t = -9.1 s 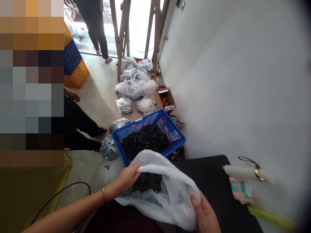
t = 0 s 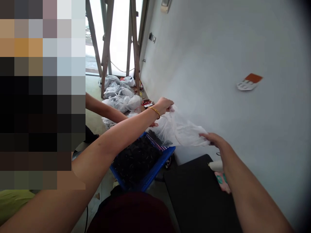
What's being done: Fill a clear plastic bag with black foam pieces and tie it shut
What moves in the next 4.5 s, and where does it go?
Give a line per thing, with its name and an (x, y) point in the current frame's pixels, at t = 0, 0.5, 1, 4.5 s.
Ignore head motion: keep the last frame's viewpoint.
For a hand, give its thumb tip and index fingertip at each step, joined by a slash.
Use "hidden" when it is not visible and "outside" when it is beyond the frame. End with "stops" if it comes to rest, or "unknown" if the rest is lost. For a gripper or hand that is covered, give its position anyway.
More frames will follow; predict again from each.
large clear plastic bag: (180, 129) (180, 130) (152, 143) (135, 160)
left hand: (171, 96)/(172, 99) (172, 94)/(172, 96) (140, 131)/(139, 134) (128, 151)/(127, 152)

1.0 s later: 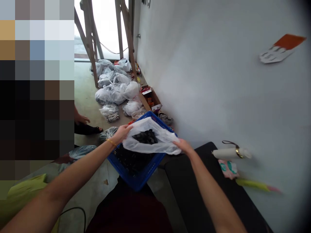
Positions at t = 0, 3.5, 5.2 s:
large clear plastic bag: (150, 137) (135, 152) (134, 149)
left hand: (134, 126)/(133, 128) (127, 143)/(127, 145) (126, 141)/(125, 144)
right hand: (172, 142)/(171, 142) (134, 147)/(135, 147) (147, 133)/(149, 133)

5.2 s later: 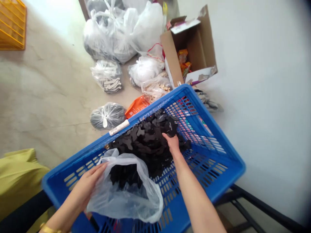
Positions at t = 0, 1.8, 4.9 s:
large clear plastic bag: (126, 188) (127, 182) (125, 180)
left hand: (109, 163)/(110, 163) (103, 188)/(106, 186) (100, 174)/(103, 174)
right hand: (163, 133)/(167, 131) (140, 135)/(143, 127) (160, 119)/(168, 115)

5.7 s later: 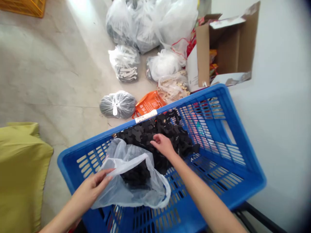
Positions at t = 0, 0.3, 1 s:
left hand: (115, 177)/(117, 171) (114, 168)/(116, 165) (111, 173)/(110, 159)
right hand: (149, 145)/(150, 140) (149, 145)/(152, 127) (148, 145)/(150, 133)

